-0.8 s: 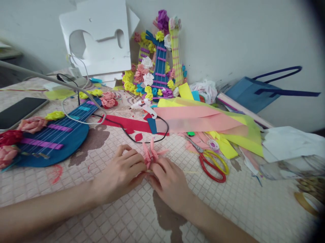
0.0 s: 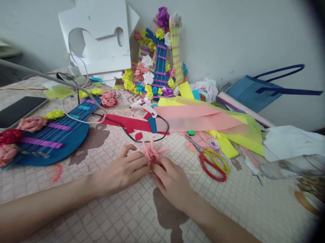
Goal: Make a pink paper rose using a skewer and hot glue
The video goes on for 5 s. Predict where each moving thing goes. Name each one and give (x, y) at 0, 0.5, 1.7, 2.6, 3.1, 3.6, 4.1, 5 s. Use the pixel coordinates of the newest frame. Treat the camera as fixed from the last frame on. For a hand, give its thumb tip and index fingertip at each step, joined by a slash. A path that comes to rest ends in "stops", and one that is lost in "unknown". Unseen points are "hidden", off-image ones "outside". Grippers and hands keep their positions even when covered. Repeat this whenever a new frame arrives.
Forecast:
left hand: (147, 170)/(146, 174) (146, 171)/(143, 176) (147, 170)/(141, 176) (144, 161)/(147, 160) (142, 162)/(144, 164) (146, 168)/(147, 171) stops
right hand: (156, 173)/(150, 169) (156, 174)/(151, 170) (155, 173)/(151, 170) (156, 171)/(153, 170) (159, 171)/(157, 171) (156, 172)/(157, 173) (153, 174)/(151, 176) (152, 173)/(151, 175)

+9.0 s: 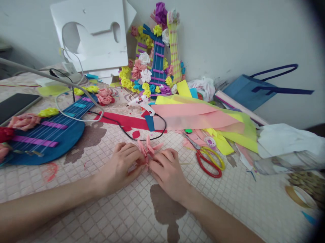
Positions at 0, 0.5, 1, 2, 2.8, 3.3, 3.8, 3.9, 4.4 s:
pink paper rose: (147, 152) (148, 152) (147, 154) (149, 156) (151, 159) (153, 162) stops
wooden skewer: (168, 164) (167, 165) (168, 167) (172, 165) (175, 166) (175, 168) (171, 167) (171, 166) (175, 166)
left hand: (143, 164)/(142, 166) (146, 165)/(147, 165) (144, 165)/(144, 168) (144, 164)/(146, 167) (147, 165)/(147, 169) (148, 167)/(147, 171) (147, 169)/(151, 171) (148, 168)/(153, 171) (153, 168)/(153, 169)
right hand: (151, 164)/(150, 169) (150, 165)/(151, 169) (149, 167)/(150, 170) (152, 166)/(151, 168) (156, 175)/(154, 178) (159, 175)/(158, 176) (157, 171)/(157, 172) (158, 171)/(157, 172) (160, 169)/(159, 169)

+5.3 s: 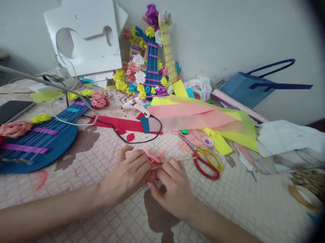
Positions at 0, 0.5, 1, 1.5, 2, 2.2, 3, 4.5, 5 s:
wooden skewer: (174, 163) (174, 166) (173, 166) (173, 167) (173, 168) (173, 168) (173, 169) (174, 172) (178, 174)
right hand: (153, 179)/(157, 182) (154, 183)/(156, 185) (158, 172)/(157, 174) (157, 172)/(156, 175) (156, 171)/(154, 172) (156, 171)/(155, 173) (153, 172)/(153, 174) (173, 173)/(174, 175) (190, 177)/(196, 181)

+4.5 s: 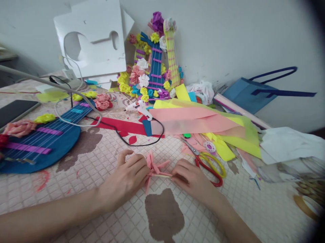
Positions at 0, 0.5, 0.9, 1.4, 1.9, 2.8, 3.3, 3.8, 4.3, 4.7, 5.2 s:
pink paper rose: (153, 169) (153, 169) (153, 170) (145, 171) (145, 171) (145, 172) (145, 172) (132, 172) (131, 172) (133, 173) (133, 174)
wooden skewer: (176, 177) (181, 179) (192, 157) (176, 149) (176, 149) (176, 149) (176, 149) (176, 149) (172, 148) (181, 155) (168, 150)
red-handled scissors: (199, 160) (199, 160) (199, 160) (199, 160) (200, 160) (218, 161) stops
yellow-handled scissors: (211, 161) (211, 161) (210, 161) (209, 162) (209, 162) (227, 164) (232, 163) (232, 169) stops
left hand: (150, 173)/(147, 178) (151, 173)/(147, 178) (149, 172)/(146, 178) (138, 173)/(138, 178) (138, 173)/(139, 178) (139, 175)/(140, 179) (138, 175)/(140, 180) (123, 175)/(125, 180) (125, 174)/(126, 180) (128, 175)/(127, 181) (125, 175)/(125, 182)
right hand: (174, 178)/(176, 180) (192, 182)/(199, 187) (192, 159)/(193, 160) (191, 146)/(193, 148) (203, 164)/(207, 158) (221, 166)/(229, 166) (219, 157)/(222, 157) (145, 117)/(147, 110) (176, 144)/(173, 141) (183, 150)/(181, 146) (143, 118)/(146, 113)

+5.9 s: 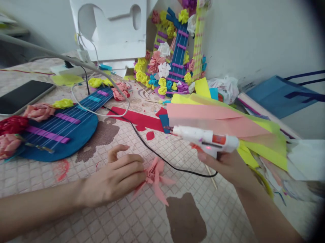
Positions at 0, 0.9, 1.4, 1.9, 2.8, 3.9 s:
pink paper rose: (154, 176) (147, 177) (146, 176) (147, 176) (152, 177) (152, 175)
white hot glue gun: (204, 140) (177, 182) (175, 180) (178, 186) (166, 103) (161, 101)
left hand: (137, 176)/(144, 180) (129, 180)/(136, 188) (131, 183)/(135, 188) (134, 180)/(138, 182) (143, 177)/(146, 183) (146, 179)/(148, 172)
right hand: (195, 153)/(193, 145) (181, 193)/(188, 189) (179, 191)/(190, 186) (184, 195)/(181, 189) (165, 111)/(166, 111) (158, 180)/(156, 156)

